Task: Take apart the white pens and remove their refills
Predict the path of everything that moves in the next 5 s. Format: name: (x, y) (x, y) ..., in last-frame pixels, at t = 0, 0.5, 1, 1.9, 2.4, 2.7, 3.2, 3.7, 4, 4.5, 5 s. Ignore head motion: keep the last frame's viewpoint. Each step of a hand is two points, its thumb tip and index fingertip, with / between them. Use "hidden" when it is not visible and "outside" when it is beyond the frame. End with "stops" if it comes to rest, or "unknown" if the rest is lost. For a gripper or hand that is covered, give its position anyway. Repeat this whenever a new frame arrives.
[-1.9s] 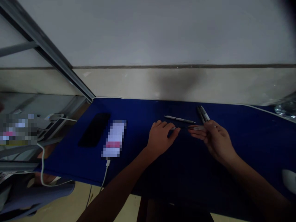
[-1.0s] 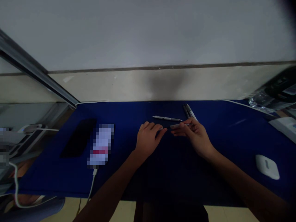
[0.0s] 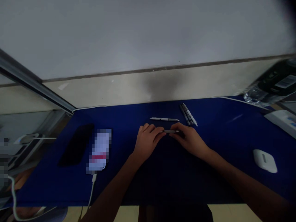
right hand: (171, 135)/(170, 131) (171, 133)/(171, 133) (171, 133)/(172, 137) (170, 136)/(172, 133) (172, 132)/(180, 144) (171, 135)/(170, 133) (171, 135)/(172, 132) (172, 133)/(172, 133) (171, 135)/(175, 137) (170, 135)/(169, 134) (171, 133)/(177, 141)

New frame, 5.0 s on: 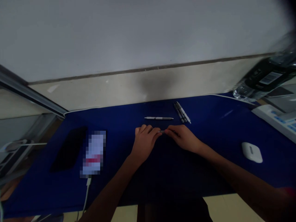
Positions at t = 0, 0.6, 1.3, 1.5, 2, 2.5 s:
white pen with grey grip: (161, 131) (158, 129) (178, 121) (183, 121) (184, 126) (185, 125)
left hand: (161, 134)/(160, 132) (156, 129)/(153, 128) (158, 133)/(162, 127) (158, 132)/(161, 128) (157, 132)/(159, 130) (157, 132)/(159, 130)
right hand: (166, 131)/(172, 139) (168, 132)/(163, 129) (176, 124)/(169, 123) (187, 111)/(179, 115) (197, 108)/(196, 122) (199, 107)/(197, 122)

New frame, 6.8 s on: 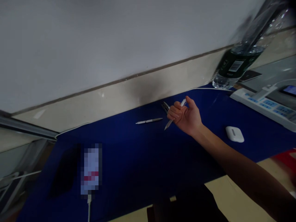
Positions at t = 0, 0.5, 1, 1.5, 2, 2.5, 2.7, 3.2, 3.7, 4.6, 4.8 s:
white pen with grey grip: (175, 115) (176, 115) (178, 111) (171, 115) (157, 126) (161, 122) (172, 118) (186, 111) (174, 100) (170, 110) (170, 111)
right hand: (186, 96)/(185, 109) (187, 96)/(187, 109) (189, 96)/(188, 108) (184, 99)/(184, 112) (176, 105)/(177, 117) (180, 100)/(176, 110) (182, 97)/(183, 106) (192, 92)/(188, 100) (185, 97)/(188, 98) (179, 110)/(181, 112) (177, 110)/(180, 113)

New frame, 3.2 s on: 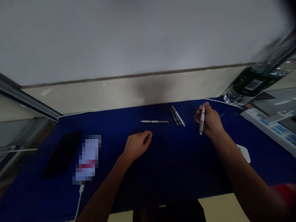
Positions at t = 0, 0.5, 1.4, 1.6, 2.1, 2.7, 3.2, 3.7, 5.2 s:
white pen with grey grip: (203, 119) (191, 106) (184, 114) (184, 115) (182, 115) (180, 113) stops
white pen with grey grip: (154, 121) (154, 121) (154, 121) (154, 121) (154, 121) (154, 121) (154, 123) (155, 127) (155, 131)
grey pen grip section: (163, 122) (163, 122) (163, 122) (163, 122) (163, 122) (163, 122) (162, 124) (163, 127) (163, 131)
left hand: (150, 136)/(152, 136) (151, 135)/(151, 137) (152, 135)/(150, 139) (152, 135)/(151, 139) (152, 135)/(151, 139) (152, 135)/(151, 139) (152, 135)/(150, 139) (149, 131)/(149, 128) (148, 131)/(150, 133)
right hand: (205, 101)/(200, 109) (197, 105)/(199, 107) (187, 117)/(189, 120) (185, 117)/(187, 119) (184, 115)/(185, 119) (181, 116)/(180, 116) (165, 130)/(162, 129) (165, 127)/(162, 127) (164, 132)/(162, 130)

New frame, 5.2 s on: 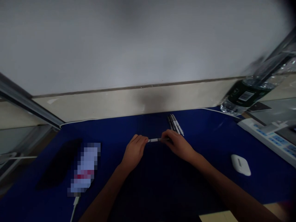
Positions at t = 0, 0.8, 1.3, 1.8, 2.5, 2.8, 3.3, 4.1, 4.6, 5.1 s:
white pen with grey grip: (154, 140) (154, 143) (153, 144) (151, 145) (141, 142) (137, 142) (139, 140) (131, 136) (133, 137) (145, 144)
grey pen grip section: (162, 140) (159, 143) (159, 143) (157, 143) (167, 131) (161, 140) stops
thin pen refill: hidden hidden hidden hidden (151, 130) (151, 130) (151, 130) (143, 124) (147, 125) (159, 137)
left hand: (146, 140)/(149, 141) (152, 145)/(153, 141) (153, 146)/(152, 145) (153, 146)/(152, 145) (145, 140)/(143, 147) (143, 136)/(140, 146) (143, 137)/(142, 144) (134, 132)/(135, 139) (138, 133)/(137, 140) (148, 141)/(147, 146)
right hand: (162, 141)/(161, 139) (160, 142)/(156, 142) (159, 145)/(155, 139) (159, 143)/(155, 136) (169, 130)/(166, 129) (163, 139)/(160, 139) (162, 140)/(159, 136) (141, 119)/(140, 121) (149, 125)/(148, 125) (163, 135)/(163, 137)

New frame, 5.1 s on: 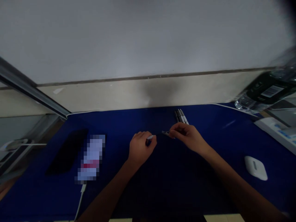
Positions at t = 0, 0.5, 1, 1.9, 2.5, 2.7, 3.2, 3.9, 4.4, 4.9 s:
right hand: (171, 131)/(170, 133) (167, 136)/(168, 141) (167, 136)/(168, 144) (172, 131)/(171, 135) (171, 133)/(170, 134) (172, 131)/(172, 137) (173, 130)/(174, 139) (172, 132)/(173, 137) (172, 132)/(173, 137) (172, 131)/(172, 135)

